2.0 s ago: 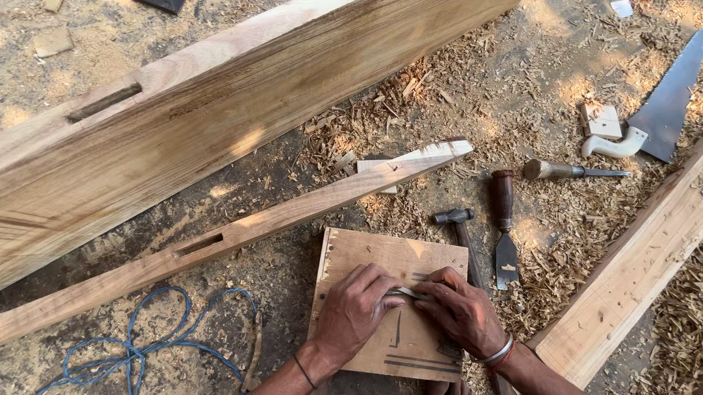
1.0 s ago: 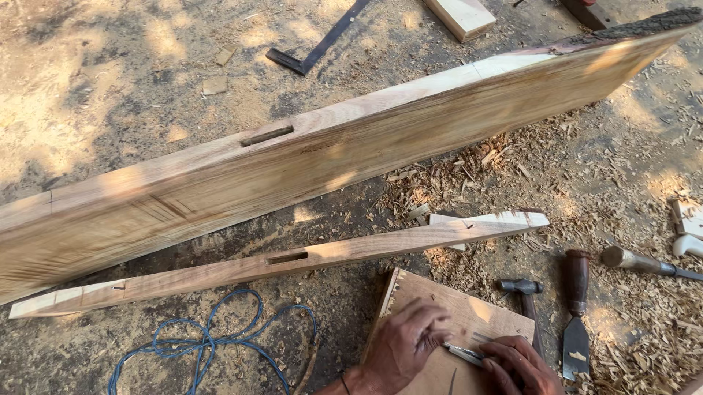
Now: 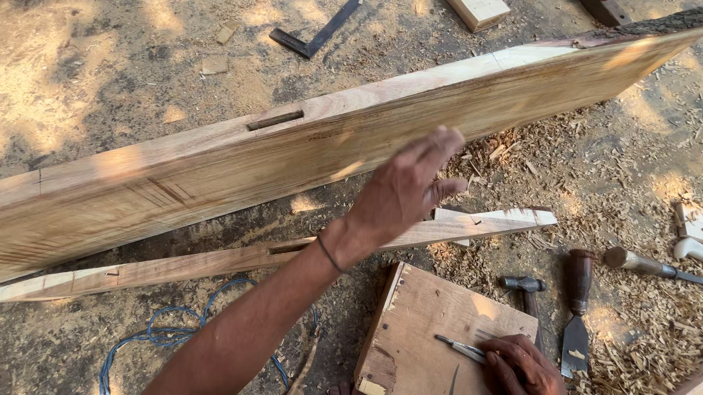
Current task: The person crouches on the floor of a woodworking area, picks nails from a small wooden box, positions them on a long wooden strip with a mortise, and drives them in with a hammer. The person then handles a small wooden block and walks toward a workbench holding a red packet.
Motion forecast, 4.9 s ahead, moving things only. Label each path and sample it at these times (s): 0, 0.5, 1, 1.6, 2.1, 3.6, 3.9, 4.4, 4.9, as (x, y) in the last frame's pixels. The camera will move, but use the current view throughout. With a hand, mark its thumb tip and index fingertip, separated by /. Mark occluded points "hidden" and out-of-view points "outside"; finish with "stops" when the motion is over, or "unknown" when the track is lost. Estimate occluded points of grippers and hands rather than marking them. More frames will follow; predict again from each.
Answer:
long narrow wooden strip with mortise: (280, 252) (280, 252) (287, 259) (292, 268) (341, 309) (344, 257) (352, 229) (363, 216) (369, 227)
left hand: (464, 186)/(457, 138) (281, 272)/(268, 230) (265, 274)/(268, 250) (310, 246)/(280, 264) (325, 294)/(320, 359) (353, 263)/(343, 223) (356, 247)/(344, 219) (363, 231)/(355, 210) (366, 244)/(359, 220)

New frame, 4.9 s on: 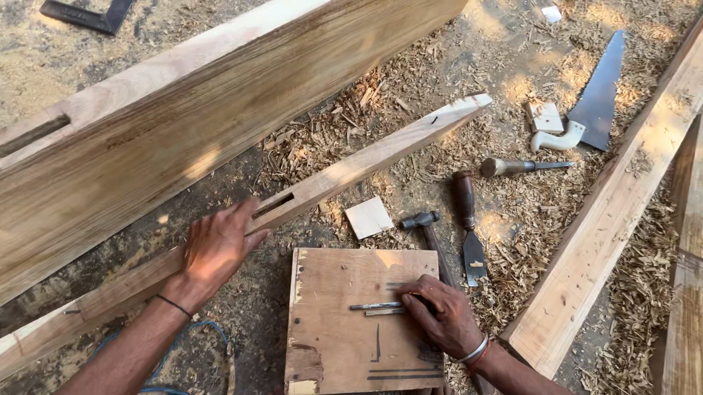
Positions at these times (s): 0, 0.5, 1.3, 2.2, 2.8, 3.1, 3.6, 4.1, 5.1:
small square wooden block: (545, 117) (545, 117) (553, 116) (389, 278) (392, 288) (393, 289) (391, 289) (402, 289) (410, 306)
left hand: (267, 232)/(251, 210) (333, 303)/(323, 268) (327, 329)/(320, 312) (385, 285)/(376, 252) (374, 285)/(376, 258) (365, 282)/(375, 262) (350, 283)/(375, 264) (379, 294)/(379, 273) (402, 308)/(391, 292)
right hand: (406, 299)/(402, 294) (464, 240)/(455, 240) (585, 112)/(557, 115) (408, 319)/(411, 243) (437, 275)/(417, 256) (436, 276)/(417, 257) (435, 274)/(415, 260) (444, 265)/(425, 258) (430, 287)/(424, 285)

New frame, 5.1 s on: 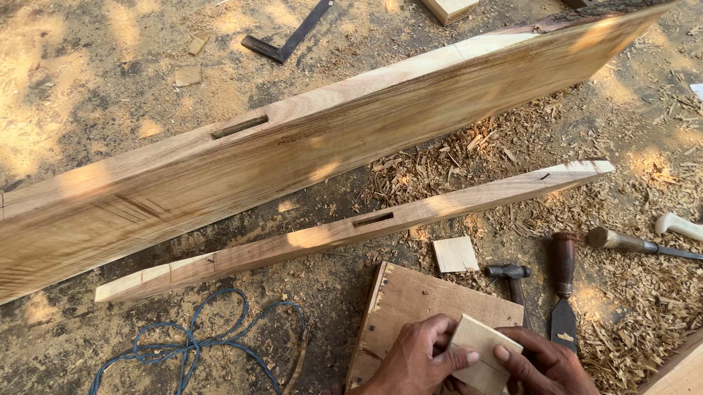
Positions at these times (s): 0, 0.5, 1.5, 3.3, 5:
small square wooden block: (483, 353) (492, 314) (436, 333) hidden hidden
left hand: (475, 352)/(463, 334) (430, 315)/(430, 301) outside/(415, 376) outside unknown
right hand: (504, 345)/(496, 342) (523, 317)/(510, 339) (451, 353)/(462, 302) outside unknown

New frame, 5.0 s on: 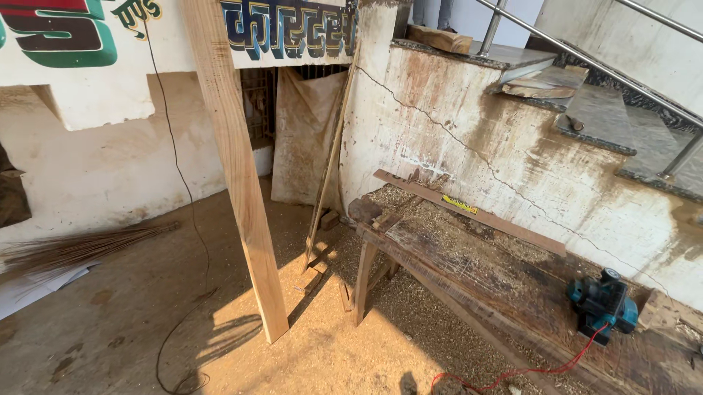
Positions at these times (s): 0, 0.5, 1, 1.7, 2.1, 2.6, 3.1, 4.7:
thick wooden beam offcut: (439, 39) (439, 39) (439, 39) (453, 28) (444, 32) (425, 28) (422, 28) hidden
red packet: hidden hidden hidden (449, 38) (449, 38) (449, 38) (447, 37) (425, 189)

